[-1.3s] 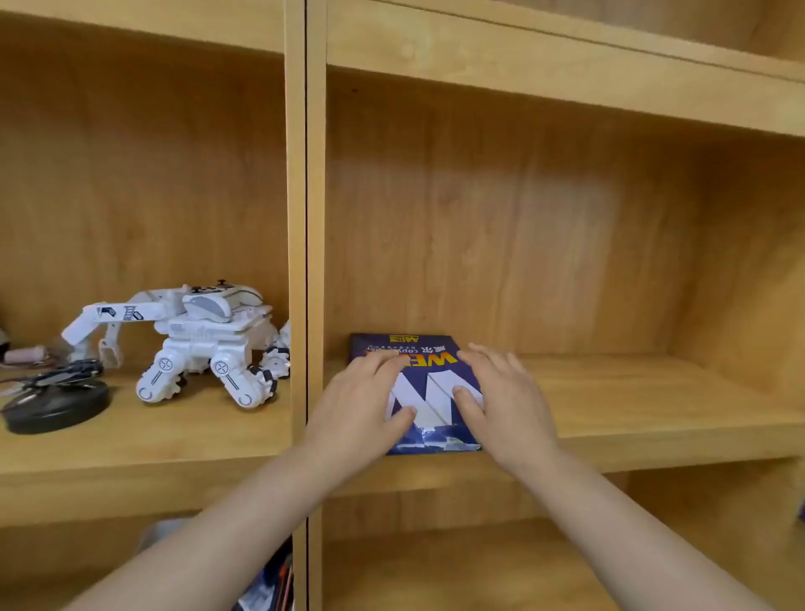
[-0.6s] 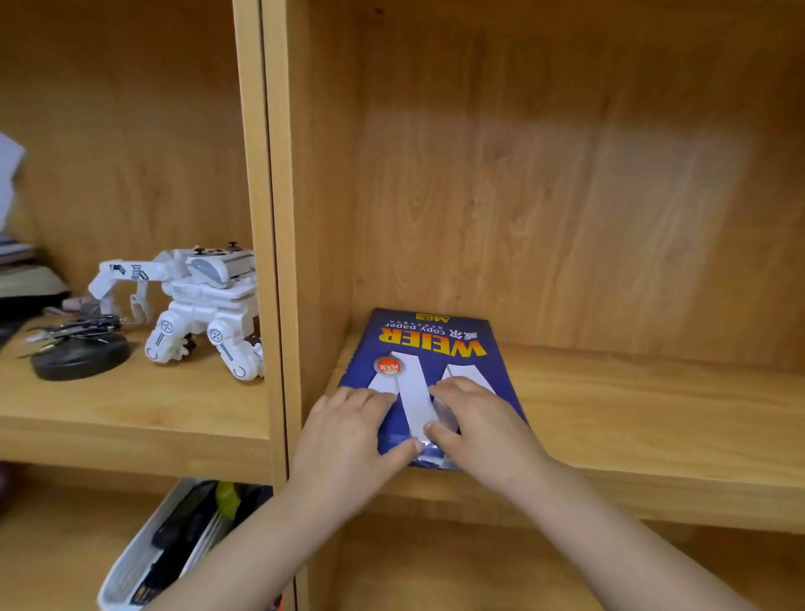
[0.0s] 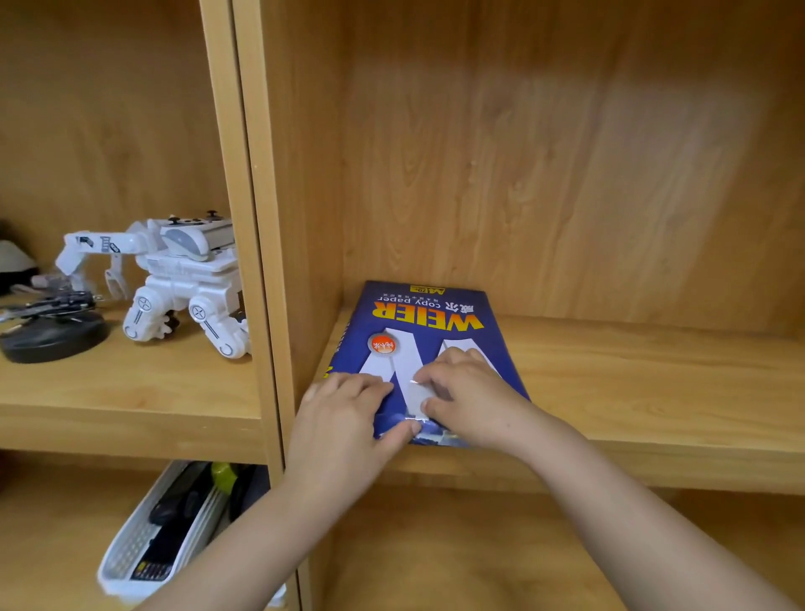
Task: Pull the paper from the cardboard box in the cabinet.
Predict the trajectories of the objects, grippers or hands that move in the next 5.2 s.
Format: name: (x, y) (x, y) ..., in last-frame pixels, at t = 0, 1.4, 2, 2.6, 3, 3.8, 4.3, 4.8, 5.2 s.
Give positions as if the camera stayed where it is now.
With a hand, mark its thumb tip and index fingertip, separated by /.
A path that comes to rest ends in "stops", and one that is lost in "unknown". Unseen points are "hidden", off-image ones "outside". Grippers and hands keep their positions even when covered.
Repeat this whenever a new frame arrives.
left hand: (418, 420)/(387, 396) (413, 422)/(391, 396) (416, 480)/(417, 463) (356, 504)/(383, 479) (324, 487)/(352, 454) (328, 412)/(359, 409) (374, 412)/(391, 404) (377, 411)/(384, 410) (377, 412)/(378, 413)
right hand: (424, 397)/(412, 376) (454, 425)/(451, 433) (492, 439)/(518, 378) (509, 442)/(533, 379) (558, 447)/(569, 390) (507, 416)/(470, 410) (458, 424)/(443, 413) (459, 418)/(444, 412) (456, 418)/(443, 412)

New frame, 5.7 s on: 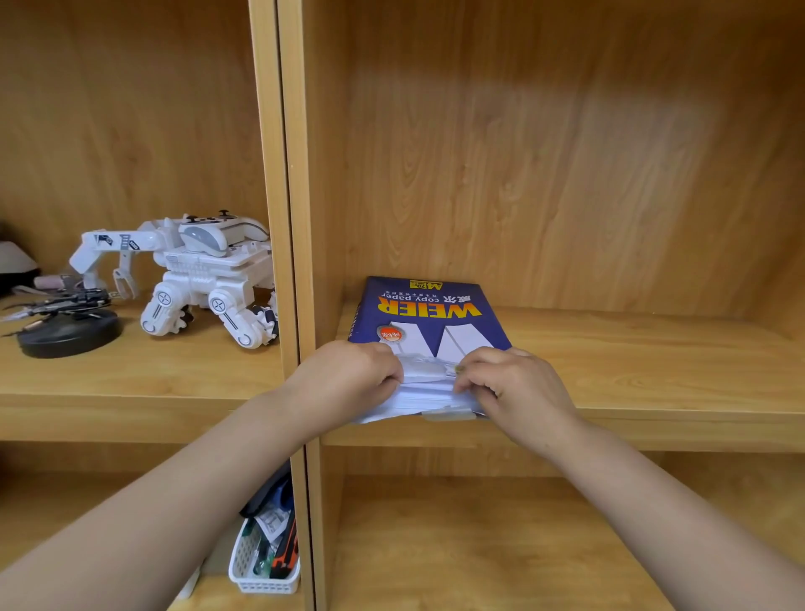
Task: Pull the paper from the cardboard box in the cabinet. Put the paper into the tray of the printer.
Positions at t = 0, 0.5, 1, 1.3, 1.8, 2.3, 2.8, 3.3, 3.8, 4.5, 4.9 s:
blue copy paper pack: (425, 334) (424, 334) (431, 340) (449, 347) (449, 347) (449, 347) (449, 347) (449, 347) hidden hidden hidden
white paper sheets: (428, 389) (431, 389) (446, 433) (438, 464) (498, 589) outside outside outside hidden hidden hidden
left hand: (389, 369)/(386, 386) (383, 384)/(386, 381) (410, 440)/(404, 436) (343, 425)/(350, 415) outside/(387, 536) outside outside outside outside unknown
right hand: (485, 390)/(460, 395) (455, 402)/(456, 387) (504, 441)/(482, 426) (542, 488)/(508, 477) outside outside outside unknown

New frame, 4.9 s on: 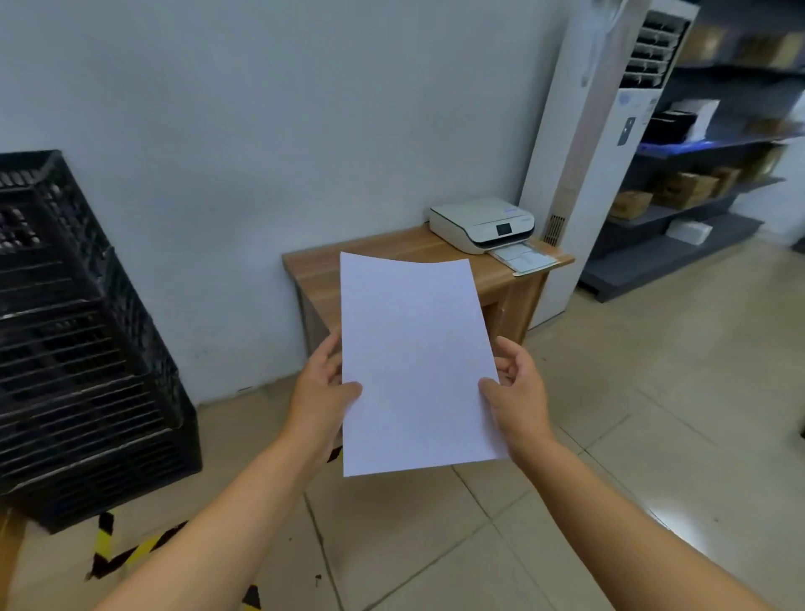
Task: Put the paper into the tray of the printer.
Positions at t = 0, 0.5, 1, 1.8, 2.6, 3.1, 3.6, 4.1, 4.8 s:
white paper sheets: (415, 362) (500, 326) (530, 257) (590, 240) (602, 242) (579, 236) (550, 243) (544, 246) (537, 248)
left hand: (359, 391)/(345, 331) (460, 339)/(454, 297) (495, 263)/(496, 235) (567, 241)/(568, 219) (583, 244)/(579, 231) (564, 237)/(557, 229) (542, 244)/(531, 239) (539, 250)/(527, 249) (535, 253)/(524, 251)
right hand: (481, 378)/(495, 340) (557, 344)/(562, 315) (571, 274)/(575, 252) (626, 251)/(624, 235) (633, 242)/(637, 234) (606, 233)/(606, 227) (571, 240)/(567, 234) (562, 243)/(557, 238) (555, 246)/(550, 242)

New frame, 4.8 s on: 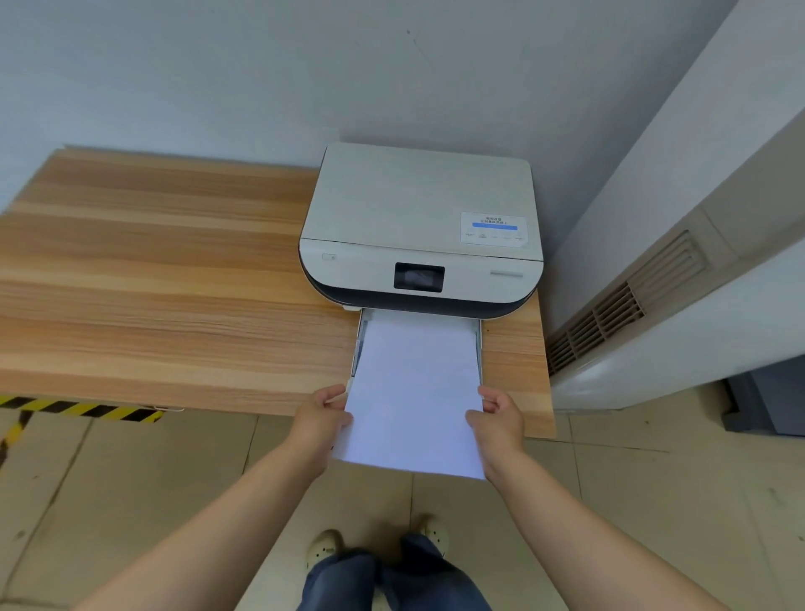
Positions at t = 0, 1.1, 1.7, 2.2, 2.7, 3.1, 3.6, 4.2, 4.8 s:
white paper sheets: (416, 391) (418, 366) (419, 356) stops
left hand: (348, 423)/(346, 390) (351, 406)/(357, 381) (364, 391)/(363, 360) (364, 398)/(359, 358) (362, 398)/(353, 360) (364, 393)/(349, 355) (364, 426)/(382, 405) (367, 452)/(398, 418) (334, 430)/(355, 411)
right hand: (468, 416)/(475, 391) (465, 420)/(465, 396) (460, 403)/(464, 374) (463, 412)/(475, 374) (463, 408)/(475, 373) (463, 407)/(477, 372) (454, 427)/(443, 407) (443, 447)/(426, 416) (476, 445)/(462, 419)

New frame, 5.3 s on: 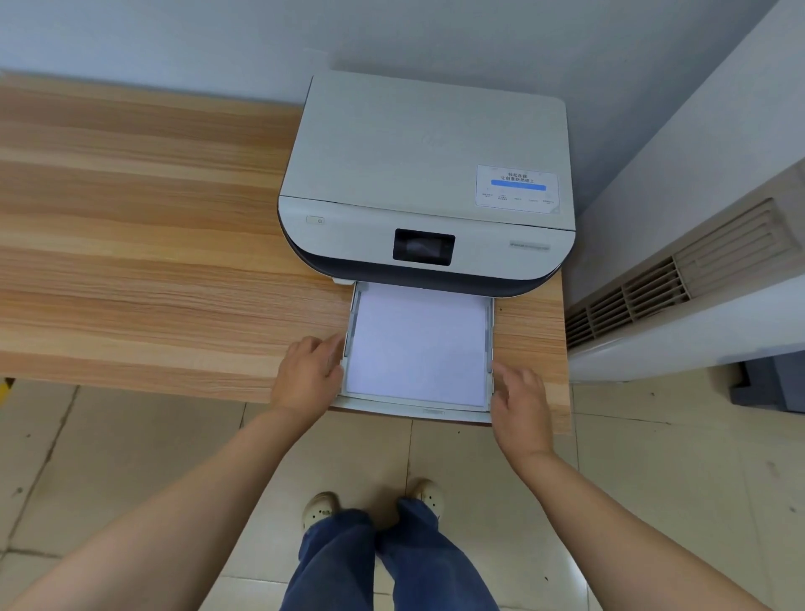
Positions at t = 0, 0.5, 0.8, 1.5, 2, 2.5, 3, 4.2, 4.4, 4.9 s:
white paper sheets: (420, 343) (420, 343) (420, 343) (420, 343) (420, 343) (420, 343) (420, 343) (433, 296) (431, 294) hidden
printer paper tray: (419, 354) (419, 354) (419, 354) (419, 354) (419, 354) (419, 354) (420, 355) (432, 300) (430, 295) (422, 286)
left hand: (330, 366)/(341, 338) (326, 352)/(343, 321) (326, 353)/(345, 321) (347, 320)/(350, 324) (341, 324)/(349, 312) (331, 332)/(351, 314) (374, 415)/(342, 344) (366, 307)/(381, 228) (365, 294)/(385, 222) (367, 275)/(386, 219)
right hand: (500, 394)/(486, 365) (501, 374)/(489, 334) (504, 371)/(489, 333) (485, 334)/(484, 340) (498, 341)/(489, 332) (502, 350)/(488, 331) (464, 427)/(486, 355) (482, 323)/(512, 248) (480, 315)/(512, 242) (465, 298)/(511, 242)

